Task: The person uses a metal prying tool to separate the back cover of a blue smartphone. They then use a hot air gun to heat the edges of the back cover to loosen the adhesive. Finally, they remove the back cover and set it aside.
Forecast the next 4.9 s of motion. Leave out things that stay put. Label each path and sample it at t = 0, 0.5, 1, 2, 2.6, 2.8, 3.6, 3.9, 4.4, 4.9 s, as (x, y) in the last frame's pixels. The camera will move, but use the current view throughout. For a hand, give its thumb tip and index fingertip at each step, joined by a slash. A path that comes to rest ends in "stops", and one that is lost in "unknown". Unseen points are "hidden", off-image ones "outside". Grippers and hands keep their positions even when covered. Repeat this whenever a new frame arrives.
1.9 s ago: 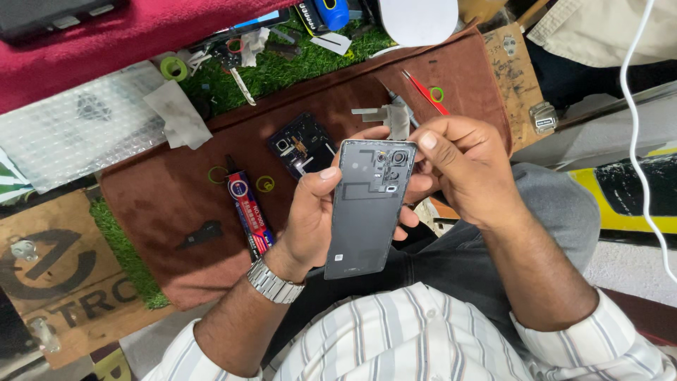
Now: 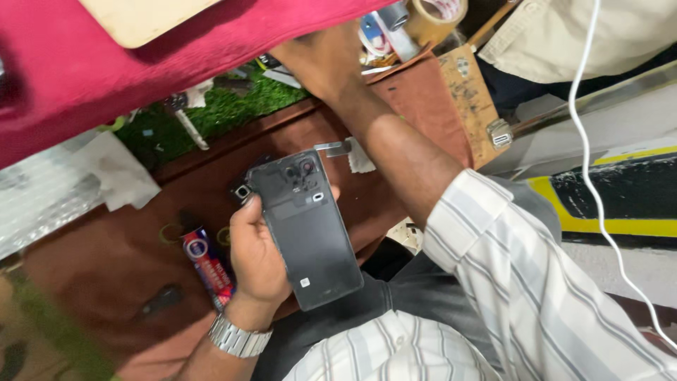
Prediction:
black phone back cover: (306, 229) (308, 232) (303, 213) (146, 184) (118, 208) (129, 208) (152, 209) (160, 207) (200, 211) (237, 207)
blue smartphone with open back: (250, 188) (250, 188) (250, 188) (250, 188) (250, 188) (250, 188) (250, 188) (286, 207) (322, 197) (323, 186)
gray rotary tool with blue switch: hidden hidden hidden (434, 58) (425, 69) (428, 69) (333, 161) (334, 176) stops
left hand: (257, 199)/(310, 184) (256, 196)/(303, 190) (251, 193)/(316, 166) (82, 185)/(132, 138) (43, 224)/(110, 171) (54, 217)/(123, 167) (87, 215)/(135, 165) (93, 218)/(137, 164) (139, 211)/(190, 161) (182, 206)/(216, 180)

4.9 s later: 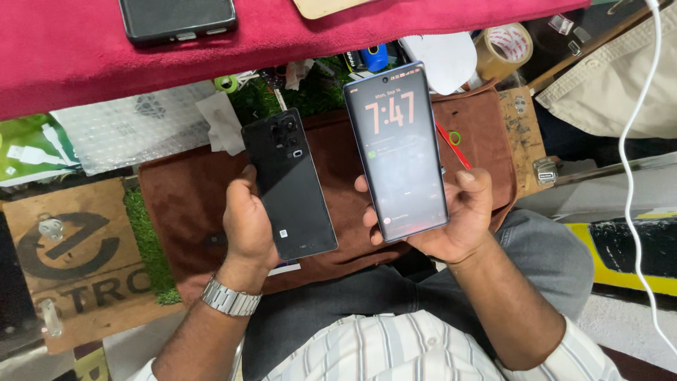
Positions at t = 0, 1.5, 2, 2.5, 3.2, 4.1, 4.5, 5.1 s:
black phone back cover: (290, 185) (382, 217) (387, 214) (313, 219) (337, 249) (345, 173) (319, 163) (321, 171)
blue smartphone with open back: (397, 152) (203, 54) outside hidden hidden hidden hidden hidden
gray rotary tool with blue switch: (390, 165) (390, 165) (390, 165) (390, 165) (390, 165) (383, 148) (450, 239) (463, 215)
left hand: (247, 173)/(279, 158) (352, 177)/(359, 170) (358, 168)/(383, 179) (305, 178)/(325, 198) (342, 202)/(383, 204) (305, 160)/(367, 152) (278, 158)/(342, 140) (297, 165)/(344, 151)
right hand: (468, 168)/(382, 152) (341, 42)/(232, 71) outside (423, 60)/(378, 85) (388, 224)/(377, 227) (376, 165)/(389, 134) (480, 204)/(423, 204) (494, 204)/(443, 181)

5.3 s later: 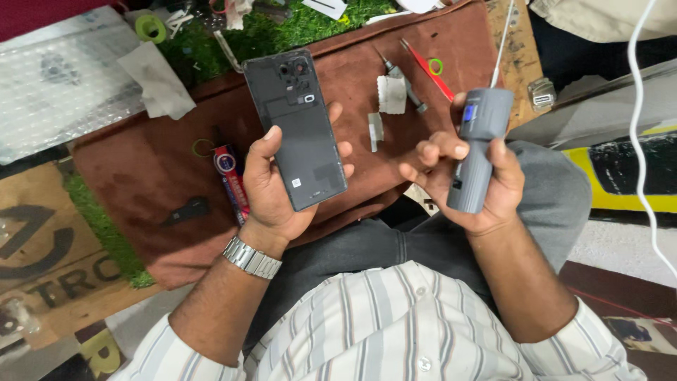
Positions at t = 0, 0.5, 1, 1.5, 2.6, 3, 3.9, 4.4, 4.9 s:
black phone back cover: (296, 129) (292, 133) (294, 135) (298, 138) (264, 111) (261, 112) (250, 115) stops
gray rotary tool with blue switch: (479, 146) (530, 145) (543, 152) (539, 156) (394, 251) stops
left hand: (272, 129)/(318, 106) (276, 133)/(318, 111) (285, 140)/(324, 116) (312, 169)/(327, 115) (231, 118)/(309, 87) (218, 123)/(309, 94) (201, 126)/(297, 94) (212, 127)/(301, 96) (212, 128)/(296, 94)
right hand: (503, 146)/(461, 113) (559, 155)/(516, 106) (581, 162)/(535, 112) (579, 166)/(531, 108) (408, 255)/(393, 203) (408, 259)/(392, 206) (410, 265)/(401, 207) (407, 260)/(402, 205) (405, 262)/(402, 207)

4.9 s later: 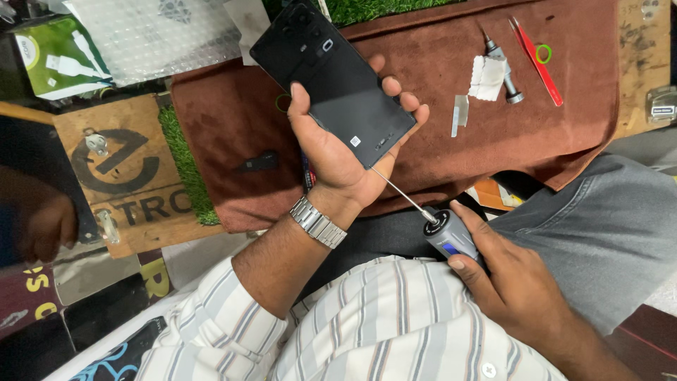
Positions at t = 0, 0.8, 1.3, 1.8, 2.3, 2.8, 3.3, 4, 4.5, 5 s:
black phone back cover: (333, 80) (337, 89) stops
gray rotary tool with blue switch: (453, 239) (460, 232) (466, 226) (475, 222) (464, 225) stops
left hand: (290, 87)/(378, 65) (298, 87)/(379, 70) (304, 87)/(384, 76) (293, 86)/(385, 78) (297, 87)/(385, 78) (298, 88)/(382, 82) (295, 87)/(383, 81) stops
right hand: (453, 257)/(460, 202) (460, 249)/(470, 197) (467, 245)/(481, 193) (468, 242)/(492, 189) (463, 245)/(480, 193) stops

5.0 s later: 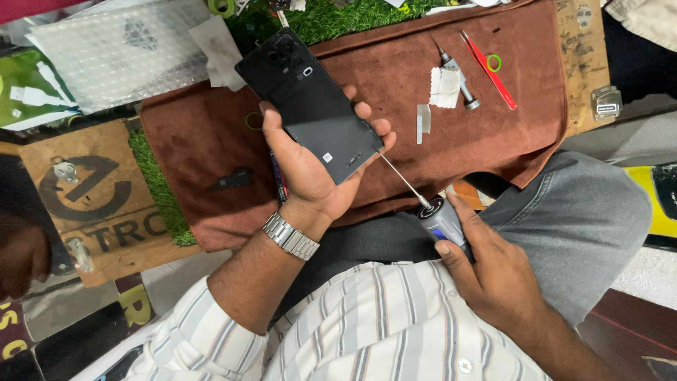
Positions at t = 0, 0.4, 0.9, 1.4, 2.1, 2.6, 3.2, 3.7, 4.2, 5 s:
black phone back cover: (309, 106) (307, 105) (297, 100) (305, 106) (313, 108) (315, 107) (325, 105) (322, 103) (336, 109) (360, 126)
gray rotary tool with blue switch: (442, 224) (443, 225) (448, 225) (444, 225) (446, 223) (448, 223) (450, 221) (449, 222) (449, 219) (467, 208)
left hand: (264, 106)/(351, 95) (261, 107)/(349, 94) (247, 107)/(343, 90) (255, 108)/(348, 95) (264, 108)/(354, 98) (267, 103)/(356, 97) (277, 95)/(368, 99) (275, 96)/(367, 100) (291, 96)/(380, 111) (356, 122)/(328, 93)
right hand: (440, 245)/(456, 195) (442, 245)/(458, 194) (446, 244)/(460, 195) (443, 244)/(458, 194) (443, 242)/(458, 192) (445, 241)/(461, 192) (446, 240)/(465, 187) (446, 242)/(462, 191) (444, 237)/(463, 187) (482, 202)/(459, 179)

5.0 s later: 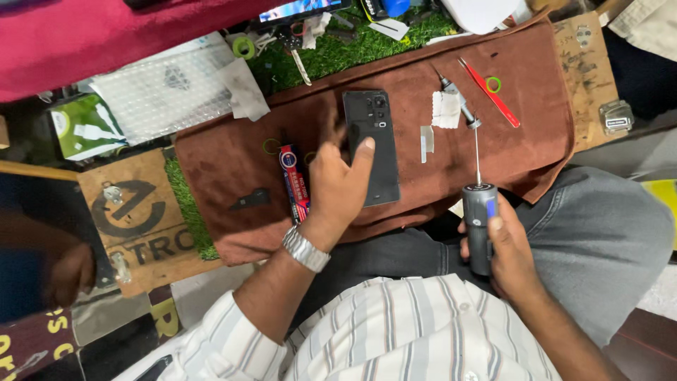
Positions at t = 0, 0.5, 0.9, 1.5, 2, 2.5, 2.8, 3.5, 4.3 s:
black phone back cover: (371, 147) (361, 143) (361, 143) (364, 138) (343, 128) (335, 128) (334, 127) (342, 128) (357, 131)
gray rotary tool with blue switch: (481, 224) (459, 220) (453, 216) (455, 218) (445, 230) stops
right hand: (496, 217)/(473, 196) (452, 221)/(453, 187) (445, 222)/(448, 185) (446, 224)/(450, 187) (447, 243)/(442, 200) (446, 240)/(441, 201) (446, 240)/(441, 201) stops

